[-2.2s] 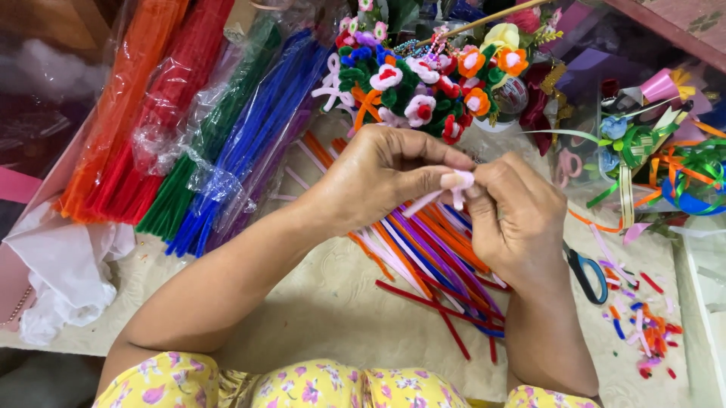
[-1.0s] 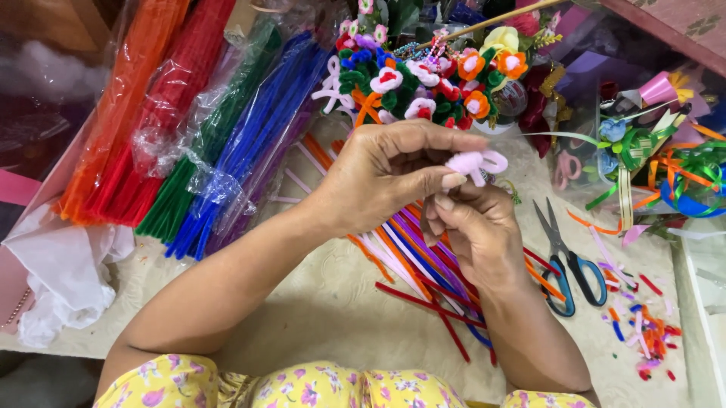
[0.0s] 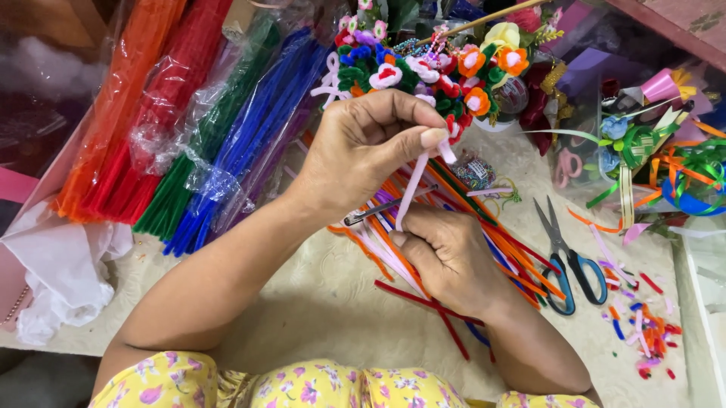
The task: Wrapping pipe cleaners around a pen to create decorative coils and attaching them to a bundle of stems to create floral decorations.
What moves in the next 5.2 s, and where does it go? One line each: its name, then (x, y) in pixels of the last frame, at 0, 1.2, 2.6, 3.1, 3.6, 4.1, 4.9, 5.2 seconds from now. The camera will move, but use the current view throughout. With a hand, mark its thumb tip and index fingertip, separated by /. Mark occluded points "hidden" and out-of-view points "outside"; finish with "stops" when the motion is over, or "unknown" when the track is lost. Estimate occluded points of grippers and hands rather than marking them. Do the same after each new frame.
pink pipe cleaner flower: (440, 145) (452, 196) (433, 225) (430, 223) (420, 227) (411, 217) stops
black and clear pen: (388, 206) hidden hidden hidden (416, 199) stops
left hand: (440, 135)/(440, 132) (450, 174)/(452, 182) (434, 229)/(433, 220) (435, 212)/(423, 228) (423, 234)/(432, 215) (422, 240)/(424, 200) (398, 218)/(399, 223) (398, 219)/(400, 219)
right hand: (395, 232)/(419, 255) (521, 184)/(472, 176) (440, 238)/(440, 255) (445, 226)/(445, 236) (437, 236)/(429, 249) (420, 232)/(413, 247) (417, 219)/(413, 221) (424, 215)/(414, 229)

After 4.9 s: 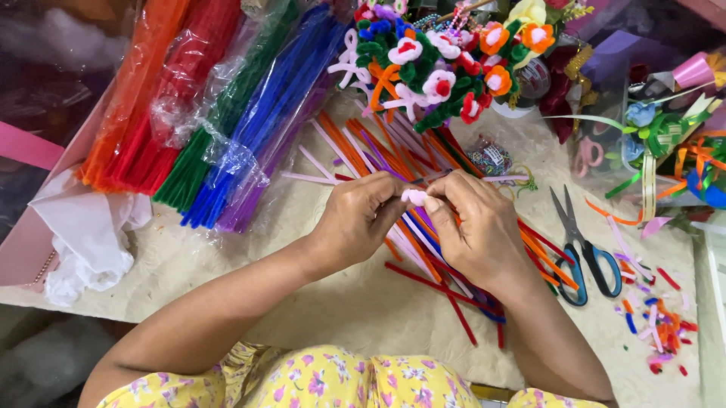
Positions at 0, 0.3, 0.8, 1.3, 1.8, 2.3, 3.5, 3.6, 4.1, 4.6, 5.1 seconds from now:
left hand: (410, 198)/(410, 203) (410, 198)/(411, 198) (420, 204)/(419, 181) (412, 197)/(414, 184) (408, 199)/(414, 190) (415, 208)/(417, 194) (413, 199)/(413, 182) (414, 200)/(416, 187) (415, 203)/(418, 193) (418, 206)/(415, 197) (407, 181)/(406, 180)
right hand: (429, 198)/(425, 201) (436, 195)/(425, 209) (440, 190)/(431, 197) (424, 196)/(420, 198) (429, 191)/(418, 203) (437, 186)/(426, 192) (425, 197)/(420, 200) (423, 197)/(416, 199) (427, 200)/(424, 212) (431, 198)/(426, 207) (438, 191)/(434, 183)

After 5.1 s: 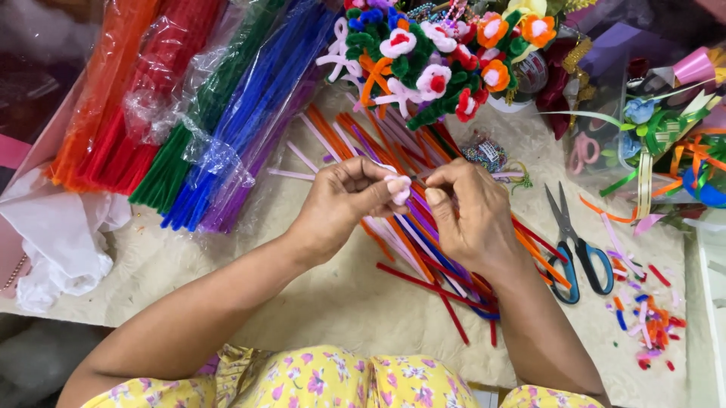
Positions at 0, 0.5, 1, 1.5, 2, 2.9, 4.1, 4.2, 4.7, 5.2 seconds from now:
pink pipe cleaner flower: (397, 188) (402, 203) (400, 205) (408, 196) (417, 199) (406, 191) (413, 204) stops
left hand: (401, 180)/(400, 178) (410, 187)/(419, 179) (401, 198)/(407, 196) (405, 192)/(405, 183) (408, 204)/(415, 190) (406, 187)/(406, 181) (412, 204)/(410, 194) (408, 199)/(405, 196) (402, 191)/(403, 192) (409, 196)/(411, 188)
right hand: (433, 190)/(429, 182) (411, 198)/(410, 198) (411, 202)/(413, 208) (422, 196)/(414, 202) (428, 192)/(422, 200) (423, 189)/(416, 177) (423, 201)/(418, 200) (421, 203)/(417, 201) (418, 196)/(413, 189) (425, 196)/(421, 199)

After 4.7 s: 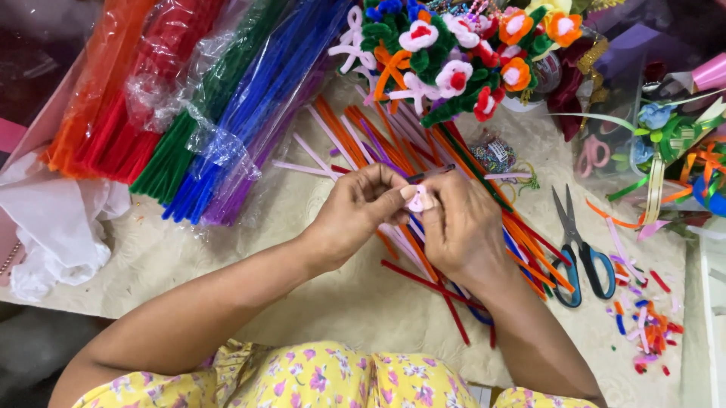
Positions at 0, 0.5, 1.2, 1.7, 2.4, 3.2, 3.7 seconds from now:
pink pipe cleaner flower: (419, 199) (420, 201) (412, 201) (409, 187) (413, 203) (419, 197) (417, 196)
left hand: (410, 190)/(411, 191) (419, 196)/(421, 187) (413, 186)/(417, 181) (407, 175)/(418, 169) (415, 191)/(422, 185) (419, 193)/(424, 186) (420, 195)/(421, 183)
right hand: (427, 197)/(422, 189) (435, 197)/(430, 199) (426, 201)/(423, 201) (433, 196)/(428, 194) (428, 197)/(424, 207) (430, 196)/(432, 202) (432, 190)/(428, 195)

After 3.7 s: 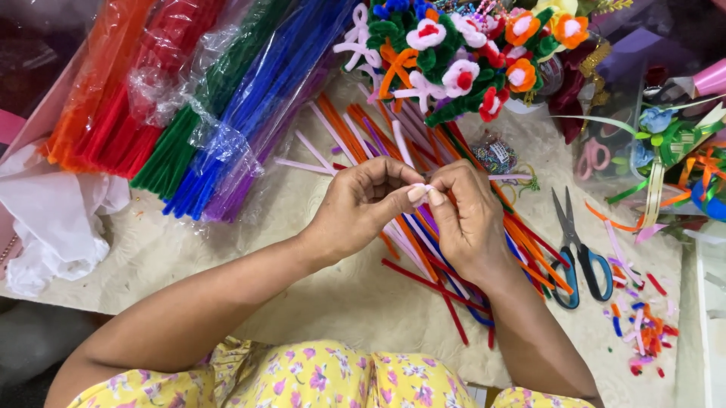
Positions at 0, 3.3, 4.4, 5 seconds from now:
pink pipe cleaner flower: (420, 194) (421, 195) (452, 197) (433, 194)
black and clear pen: (432, 172) (432, 172) (416, 178) (411, 174)
left hand: (423, 193)/(423, 181) (415, 198)/(426, 190) (395, 181)/(403, 162) (374, 211)/(374, 202)

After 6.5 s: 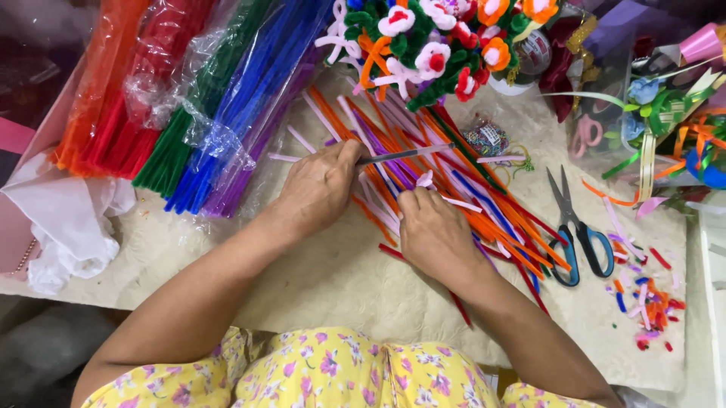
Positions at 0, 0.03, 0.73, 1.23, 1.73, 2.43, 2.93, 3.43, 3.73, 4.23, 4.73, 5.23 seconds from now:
black and clear pen: (404, 154) (404, 154) (403, 168) (411, 181) (408, 206) (393, 196) (399, 197) (420, 224) (421, 225) (429, 207) (405, 186) (400, 200)
long pink pipe cleaner: hidden hidden (433, 201) (428, 213) (479, 177) (429, 199) (418, 205) (426, 213) (424, 208) (405, 198) (396, 198) (406, 226)
left hand: (360, 173)/(362, 163) (361, 172)/(362, 163) (365, 178)/(369, 163) (381, 178)/(385, 166) (389, 199)/(401, 198) (399, 202)/(399, 190) (406, 208)/(408, 183) (407, 223)/(411, 202) (405, 219)/(409, 200) (402, 204)/(407, 181) (395, 189)/(389, 173) (408, 206)/(402, 173)
right hand: (407, 218)/(409, 213) (408, 217)/(408, 212) (436, 215)/(436, 202) (462, 241)/(459, 237) (504, 186)/(496, 180) (418, 221)/(419, 183) (420, 204)/(422, 216) (429, 206)/(427, 219) (430, 206)/(422, 220) (409, 195)/(402, 210) (386, 224)/(398, 236) (412, 234)/(422, 248)

